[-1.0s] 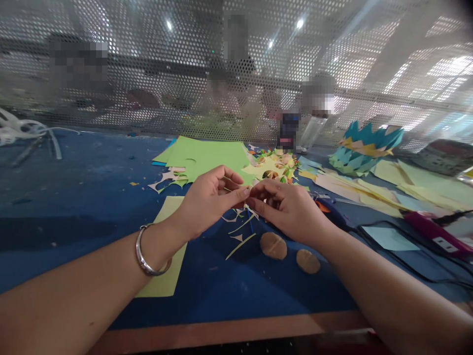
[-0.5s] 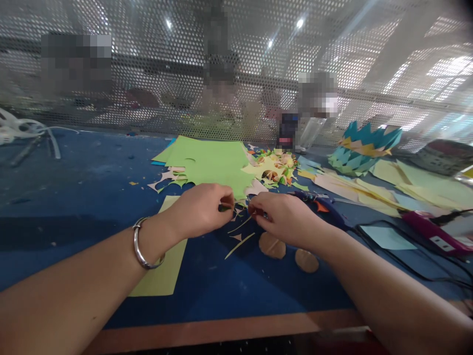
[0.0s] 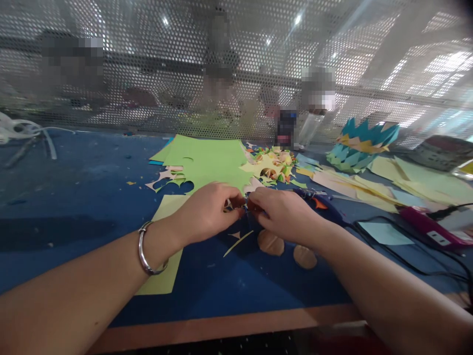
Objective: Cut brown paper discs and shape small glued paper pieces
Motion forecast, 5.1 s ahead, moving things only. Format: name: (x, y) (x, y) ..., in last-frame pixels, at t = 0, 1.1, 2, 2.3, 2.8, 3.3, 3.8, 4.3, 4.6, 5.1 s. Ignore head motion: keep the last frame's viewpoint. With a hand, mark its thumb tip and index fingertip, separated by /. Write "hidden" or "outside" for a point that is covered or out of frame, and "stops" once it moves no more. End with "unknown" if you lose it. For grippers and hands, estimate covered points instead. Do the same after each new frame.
left hand: (242, 210)/(243, 210) (247, 180)/(246, 187) (253, 190)/(251, 198) (250, 185)/(251, 190) (249, 179)/(246, 189) (251, 188)/(253, 197) (251, 191)/(256, 199) (255, 195)/(260, 204) (257, 196)/(258, 205) (255, 199)/(251, 210)
right hand: (261, 211)/(256, 213) (246, 202)/(233, 201) (246, 188)/(246, 188) (248, 186)/(249, 178) (246, 189)/(250, 188) (246, 191)/(252, 189) (246, 188)/(253, 187) (249, 187)/(255, 185) (250, 186)/(256, 185) (247, 189)/(257, 184)

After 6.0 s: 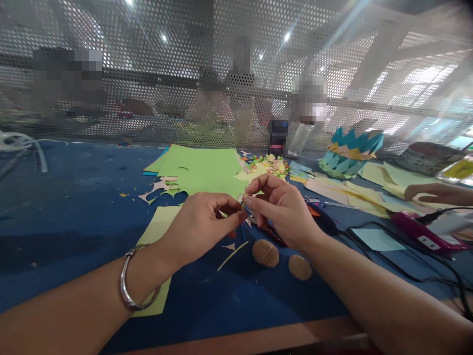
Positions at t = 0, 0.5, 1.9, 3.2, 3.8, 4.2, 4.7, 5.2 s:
thin blue paintbrush: hidden hidden hidden (258, 183) (259, 206) (261, 210) stops
small folded green and pink paper ornament: (246, 209) (246, 211) hidden (240, 219) stops
thin light green paper strip: hidden hidden (213, 188) (221, 195) hidden hidden hidden hidden
left hand: (249, 216)/(248, 220) (248, 217)/(248, 227) (228, 193)/(221, 185) (237, 201)/(231, 198) (239, 211)/(237, 206) (236, 192)/(235, 212) (243, 209)/(234, 222) (241, 206)/(233, 220)
right hand: (242, 201)/(252, 194) (241, 200)/(251, 194) (249, 229)/(246, 234) (264, 192)/(262, 194) (253, 206)/(248, 209) (253, 210)/(249, 214) (253, 212)/(250, 218) (254, 210)/(249, 213)

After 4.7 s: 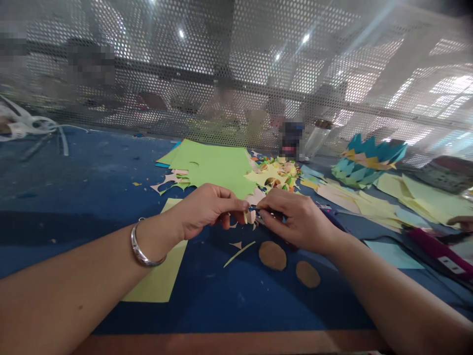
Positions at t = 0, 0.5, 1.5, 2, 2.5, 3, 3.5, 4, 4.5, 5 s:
thin blue paintbrush: (273, 210) (274, 208) (292, 191) (292, 194) (293, 195) (293, 199) (294, 198) (296, 200) (295, 204) (294, 205)
left hand: (255, 207)/(244, 219) (252, 204)/(242, 217) (257, 196)/(252, 206) (261, 203)/(251, 217) (256, 208)/(248, 216) (256, 210)/(248, 211) (259, 211)/(251, 218) (258, 209)/(251, 217) (255, 215)/(249, 216) (254, 217)/(250, 206)
right hand: (264, 211)/(260, 217) (265, 209)/(259, 212) (277, 183)/(273, 205) (269, 190)/(269, 210) (268, 195)/(269, 211) (265, 199)/(269, 214) (268, 200)/(271, 215) (269, 202)/(272, 215) (266, 209)/(270, 218) (264, 210)/(270, 218)

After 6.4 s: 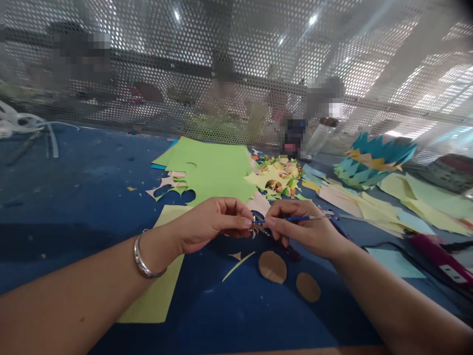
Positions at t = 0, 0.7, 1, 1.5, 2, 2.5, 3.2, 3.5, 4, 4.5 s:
thin blue paintbrush: (294, 219) (301, 209) (305, 206) (304, 207) (300, 212) (301, 224) (302, 228) (289, 227) (285, 239) (294, 233)
thin light green paper strip: hidden hidden hidden (234, 199) (232, 197) (225, 191) (222, 188) hidden hidden hidden
left hand: (257, 223)/(253, 221) (250, 209)/(247, 206) (249, 209)/(245, 200) (247, 205)/(239, 200) (244, 199)/(234, 196) (241, 200)/(231, 191) (239, 199)/(229, 189) (246, 217)/(238, 192) (256, 220)/(252, 219) (255, 226)/(254, 224)
right hand: (263, 222)/(271, 232) (272, 207)/(278, 221) (278, 204)/(283, 218) (276, 203)/(281, 218) (277, 207)/(282, 220) (274, 216)/(275, 226) (274, 219)/(273, 227) (273, 223)/(274, 230) (273, 229)/(276, 235) (276, 225)/(284, 235)

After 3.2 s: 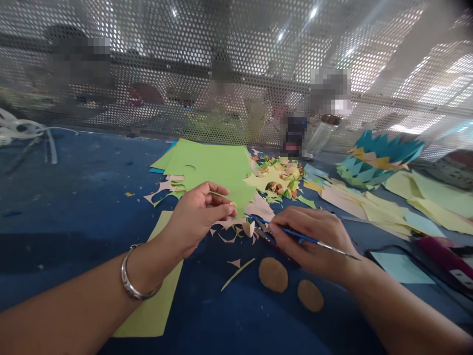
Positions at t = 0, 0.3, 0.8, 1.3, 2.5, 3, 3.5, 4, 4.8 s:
thin blue paintbrush: (303, 238) (290, 235) (286, 246) (295, 240) hidden hidden hidden hidden hidden
small folded green and pink paper ornament: (249, 229) (249, 229) (249, 229) (249, 227) (246, 203) (254, 215) (251, 216) (256, 219) (261, 226)
left hand: (237, 207)/(227, 195) (245, 226)/(237, 198) (256, 227)/(252, 225) (255, 233)/(254, 230) (244, 208)/(240, 207) (255, 214)/(255, 210) (254, 212)/(243, 211) (257, 218)/(241, 217) (261, 218)/(252, 216)
right hand: (274, 227)/(273, 235) (274, 230)/(274, 237) (273, 236)/(277, 242) (277, 233)/(285, 243) (262, 213)/(273, 226) (261, 212)/(261, 222) (256, 220)/(256, 222) (260, 224)/(257, 223) (264, 226)/(262, 229)

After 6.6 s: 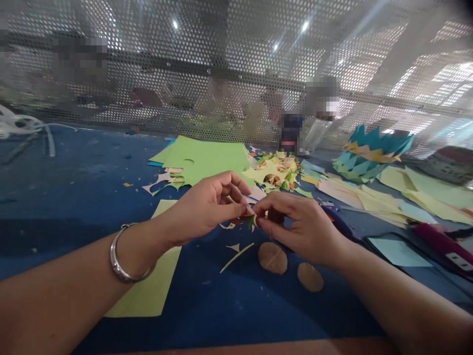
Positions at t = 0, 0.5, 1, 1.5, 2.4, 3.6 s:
small folded green and pink paper ornament: (253, 221) (246, 241) (256, 215) (260, 206) stops
left hand: (255, 208)/(250, 196) (252, 227)/(253, 214) (243, 192)/(240, 185) (244, 207)/(256, 211) (246, 206)/(260, 210) (246, 207)/(260, 209)
right hand: (261, 219)/(255, 221) (257, 238)/(243, 235) (262, 222)/(254, 215) (263, 211)/(260, 204) stops

